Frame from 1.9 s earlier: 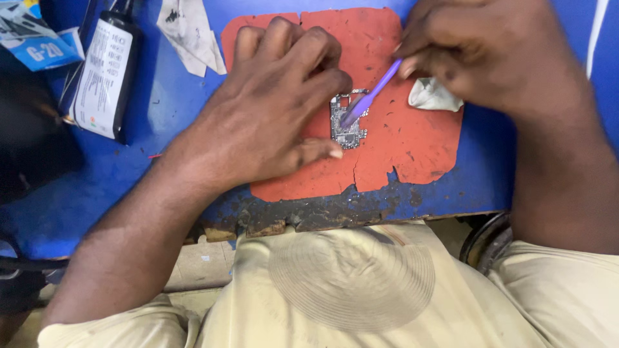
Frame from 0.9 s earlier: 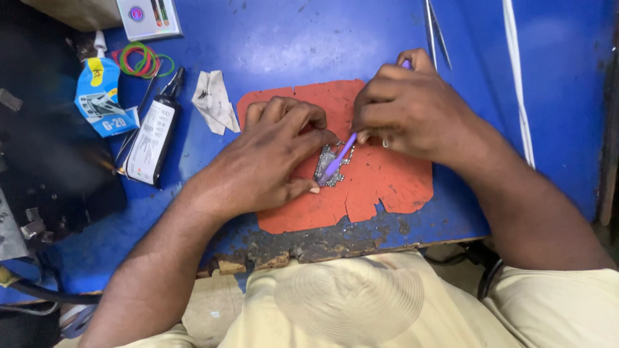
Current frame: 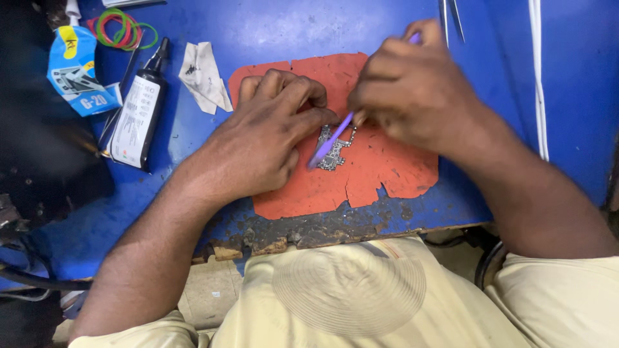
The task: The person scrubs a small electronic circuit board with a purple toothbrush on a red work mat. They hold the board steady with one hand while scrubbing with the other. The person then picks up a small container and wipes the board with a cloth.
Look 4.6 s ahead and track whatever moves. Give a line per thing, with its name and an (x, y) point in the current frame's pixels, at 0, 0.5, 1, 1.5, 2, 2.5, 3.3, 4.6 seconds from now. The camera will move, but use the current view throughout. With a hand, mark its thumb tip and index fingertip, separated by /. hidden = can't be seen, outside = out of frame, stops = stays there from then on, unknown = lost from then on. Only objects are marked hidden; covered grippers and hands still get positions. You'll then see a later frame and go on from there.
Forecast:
purple toothbrush: (348, 120) (357, 111) (360, 104) (354, 116) (369, 99) (352, 129) (357, 106) (370, 88)
left hand: (295, 143)/(334, 120) (294, 139)/(331, 120) (296, 142)/(332, 121) (293, 143)/(332, 122) (294, 142)/(332, 123) (294, 141)/(331, 123) (302, 134)/(328, 115) (301, 163)/(333, 100)
right hand: (365, 114)/(363, 108) (376, 104)/(374, 98) (381, 107)/(376, 97) (384, 113)/(371, 106) (386, 104)/(373, 91) (380, 123)/(369, 115) (366, 105)/(359, 95) (393, 84)/(379, 79)

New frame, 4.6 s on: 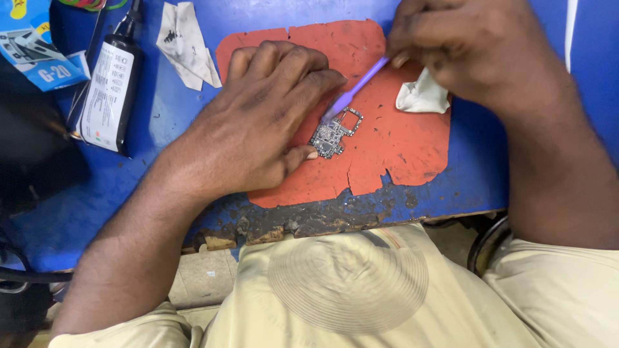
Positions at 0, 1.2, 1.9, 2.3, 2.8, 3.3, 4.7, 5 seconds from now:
purple toothbrush: (379, 65) (362, 88) (365, 81) (371, 79) (360, 105) (373, 92) (355, 112) (385, 60)
left hand: (300, 150)/(338, 79) (305, 151)/(349, 76) (302, 155)/(344, 83) (298, 153)/(332, 104) (300, 147)/(334, 101) (298, 146)/(332, 101) (300, 147)/(336, 103) (302, 130)/(314, 67)
right hand: (405, 61)/(391, 55) (398, 84)/(386, 72) (406, 75)/(390, 66) (408, 73)/(387, 69) (402, 92)/(380, 87) (414, 85)/(393, 79) (398, 104)/(376, 100) (425, 60)/(411, 49)

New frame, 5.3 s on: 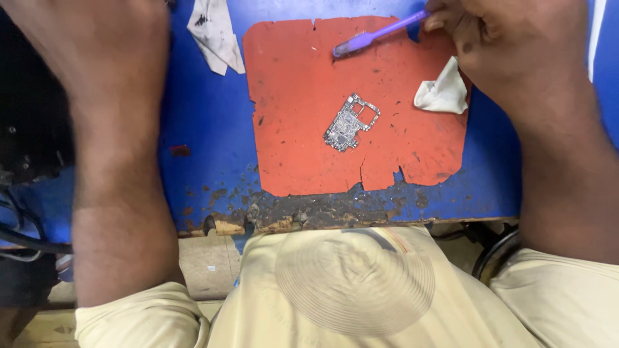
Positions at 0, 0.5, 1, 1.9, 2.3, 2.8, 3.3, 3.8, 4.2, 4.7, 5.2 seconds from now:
purple toothbrush: (404, 23) (397, 27) (382, 31) stops
small yellowed plastic bottle: hidden hidden hidden (395, 71) (403, 40) (450, 22) (424, 48) (357, 109) (367, 106) (441, 56) (365, 119)
bottle pump cap with white tube: hidden hidden hidden (358, 54) (292, 33) (221, 15) (253, 23) hidden hidden hidden hidden
right hand: (451, 41)/(443, 30) (436, 35)/(437, 28) (409, 63)/(429, 21) (376, 107)/(389, 35) (411, 64)/(436, 17) (441, 31)/(451, 20) (435, 57)/(454, 22) (356, 138)/(325, 143) (369, 126)/(343, 138) (438, 92)/(440, 51) (376, 144)/(345, 145)

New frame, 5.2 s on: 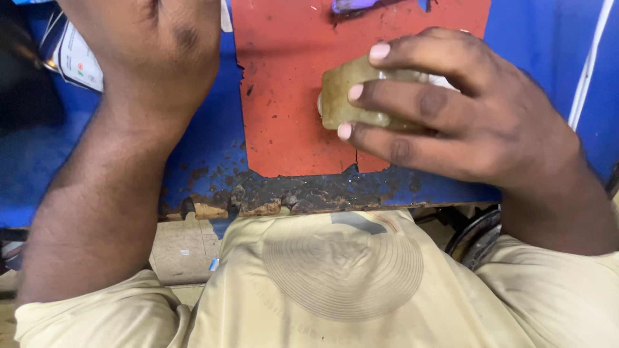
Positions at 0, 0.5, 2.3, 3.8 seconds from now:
small circuit board: hidden hidden (368, 96) (355, 99)
small yellowed plastic bottle: (375, 95) (370, 91) hidden (390, 10)
right hand: (383, 124)/(352, 122) (398, 127)/(360, 109) (511, 41)/outside (415, 67)/outside

